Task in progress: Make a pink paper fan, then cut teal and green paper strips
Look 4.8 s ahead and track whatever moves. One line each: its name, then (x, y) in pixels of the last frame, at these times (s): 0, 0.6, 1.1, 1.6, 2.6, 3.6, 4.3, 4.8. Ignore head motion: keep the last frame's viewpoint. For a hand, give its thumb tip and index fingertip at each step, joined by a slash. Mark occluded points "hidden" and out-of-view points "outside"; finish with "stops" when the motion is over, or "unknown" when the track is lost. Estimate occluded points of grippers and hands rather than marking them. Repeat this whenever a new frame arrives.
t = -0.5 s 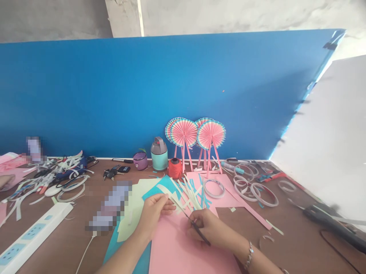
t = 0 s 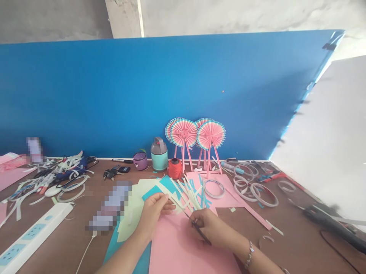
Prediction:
left hand: (170, 194)/(170, 201) (170, 194)/(169, 201) (171, 194)/(170, 201) (172, 194)/(171, 202) (176, 199)/(175, 207) (177, 200)/(176, 208) (177, 199)/(175, 207) (174, 197)/(171, 205)
right hand: (198, 234)/(197, 235) (193, 234)/(193, 235) (193, 235)/(191, 233) (193, 235)/(191, 233) (190, 235)/(190, 232) (191, 232)/(192, 232) (194, 232)/(194, 231) (192, 234)/(192, 234)

